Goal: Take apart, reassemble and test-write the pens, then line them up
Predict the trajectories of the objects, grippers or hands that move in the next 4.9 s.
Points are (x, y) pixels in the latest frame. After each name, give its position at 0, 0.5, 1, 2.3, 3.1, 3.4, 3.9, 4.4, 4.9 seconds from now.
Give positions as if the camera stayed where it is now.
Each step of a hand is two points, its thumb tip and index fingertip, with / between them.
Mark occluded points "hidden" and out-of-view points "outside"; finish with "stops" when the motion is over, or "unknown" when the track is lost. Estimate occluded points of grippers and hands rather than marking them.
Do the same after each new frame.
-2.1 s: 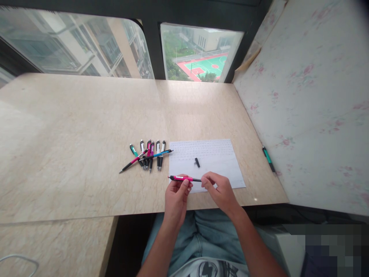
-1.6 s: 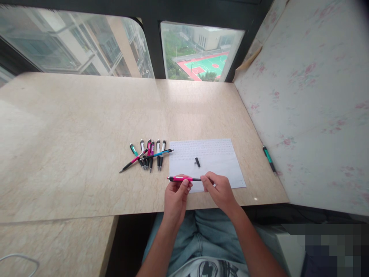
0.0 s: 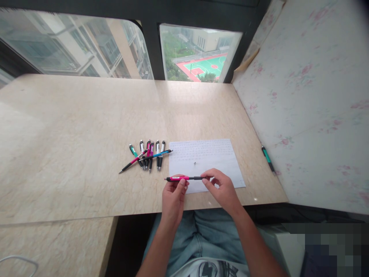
pink and black pen: (183, 178) (178, 177) (176, 176) (181, 178) (183, 178) (186, 180) (193, 183) (223, 162) (221, 164)
black rubber pen grip: (198, 178) (189, 176) (186, 175) (192, 176) (194, 178) (197, 180) (201, 183) (214, 168) (213, 172)
silver pen tip cone: (195, 163) (195, 163) (197, 166) (199, 175) (201, 179) (203, 177) (206, 174) (209, 171) (209, 178)
left hand: (184, 179)/(182, 177) (179, 178)/(176, 175) (177, 178)/(175, 175) (182, 178)/(179, 175) (183, 179)/(181, 176) (186, 181)/(185, 178) (195, 184)/(193, 183) (193, 184)/(193, 189) (194, 184)/(194, 188)
right hand: (205, 179)/(201, 179) (200, 172)/(195, 167) (200, 168)/(198, 169) (203, 177)/(201, 178) (201, 179)/(202, 185) (205, 174)/(208, 190) (200, 186)/(196, 184) (218, 165)/(233, 152) (216, 167)/(230, 152)

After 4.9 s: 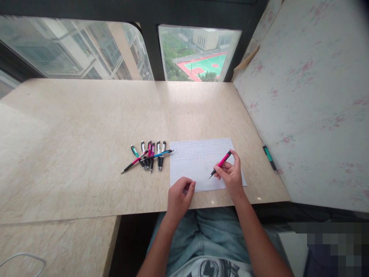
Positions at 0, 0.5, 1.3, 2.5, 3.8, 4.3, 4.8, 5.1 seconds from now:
pink and black pen: (221, 163) (221, 162) (226, 163) (223, 160) (228, 159) (232, 155) (223, 158) (223, 159)
black rubber pen grip: (214, 172) (213, 171) (216, 166) hidden hidden (220, 153) stops
silver pen tip cone: (210, 177) (209, 175) (210, 167) hidden hidden (215, 151) (209, 157) (209, 158)
right hand: (216, 166)/(230, 151) (216, 165)/(231, 150) (215, 164)/(223, 151) (209, 154)/(211, 161) (213, 152)/(215, 160) (222, 149)/(216, 152) (214, 154)/(213, 161) (213, 154)/(212, 162)

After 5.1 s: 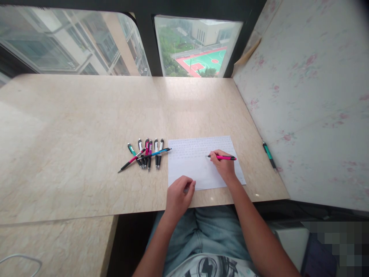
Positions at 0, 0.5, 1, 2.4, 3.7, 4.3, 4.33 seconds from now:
pink and black pen: (221, 157) (233, 154) (221, 165) (219, 168) (216, 170) (266, 155) (267, 155)
black rubber pen grip: (220, 153) (222, 154) (222, 178) hidden (223, 179) hidden hidden
silver pen tip cone: (208, 156) (216, 154) (222, 184) hidden hidden hidden hidden
right hand: (212, 153)/(211, 160) (224, 147)/(221, 153) (215, 163)/(216, 156) (214, 168)/(215, 160) (218, 174)/(217, 174) (268, 161)/(268, 160) (268, 161)/(269, 160)

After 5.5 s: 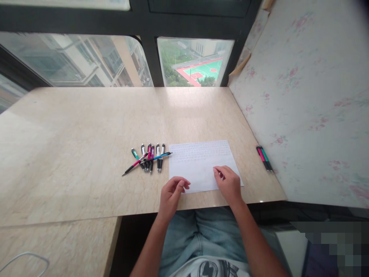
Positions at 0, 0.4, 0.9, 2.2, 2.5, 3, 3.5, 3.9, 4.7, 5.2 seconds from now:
blue and black pen: (159, 157) (159, 157) (161, 153) (185, 181) (186, 181) (188, 179) (189, 182) (187, 179) (187, 177) (184, 176)
left hand: (183, 182)/(187, 184) (156, 163)/(157, 156) (157, 158)/(157, 155) (197, 179)/(194, 176) (199, 182)/(196, 176) (196, 181)/(195, 177) (197, 182)/(197, 181) (194, 178)/(194, 177) (195, 177)/(193, 174) (192, 176)/(191, 173)
right hand: (217, 170)/(213, 170) (212, 173)/(207, 173) (215, 171)/(210, 172) (206, 182)/(202, 176) (205, 179)/(202, 176) (207, 174)/(207, 188) (208, 178)/(209, 190) (206, 179)/(206, 183) (207, 174)/(205, 176) (208, 174)/(206, 173)

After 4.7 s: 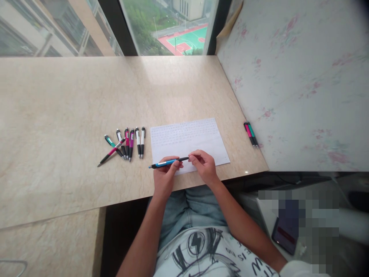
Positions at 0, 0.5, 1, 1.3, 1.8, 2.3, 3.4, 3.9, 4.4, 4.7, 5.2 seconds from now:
blue and black pen: (170, 162) (166, 162) (161, 162) (161, 162) (163, 161) (171, 163) stops
silver pen tip cone: (190, 157) (191, 155) (185, 148) (180, 146) (177, 148) stops
black rubber pen grip: (183, 158) (179, 157) (172, 157) (172, 157) (174, 158) (184, 160) (183, 144) (180, 147) stops
left hand: (178, 162)/(177, 158) (175, 160)/(174, 157) (166, 160)/(166, 156) (167, 160)/(167, 158) (169, 160)/(167, 158) (178, 164)/(177, 160) (173, 162)/(173, 159) (177, 164)/(176, 162) (177, 164)/(176, 161) (176, 163)/(174, 160) (176, 163)/(173, 160)
right hand: (191, 157)/(189, 159) (192, 156)/(190, 156) (187, 150)/(184, 151) (182, 148)/(179, 148) (186, 147)/(181, 147) (186, 161)/(181, 161) (187, 144)/(186, 143) (189, 159)/(190, 169) (189, 160)/(189, 166) (188, 161)/(187, 158) (187, 160)/(186, 156)

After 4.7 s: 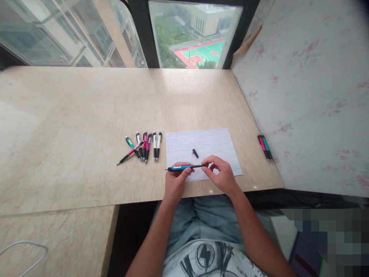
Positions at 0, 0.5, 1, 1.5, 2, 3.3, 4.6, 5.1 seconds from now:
thin black pen barrel tube: (198, 166) (197, 165) (196, 165) (196, 165) (197, 165) (195, 165) (204, 152) (198, 154)
right hand: (203, 168)/(202, 164) (202, 167)/(201, 163) (201, 166)/(199, 163) (203, 165)/(200, 165) (203, 166)/(201, 164) (201, 165)/(200, 164) (210, 154)/(208, 153) (207, 155)/(205, 157)

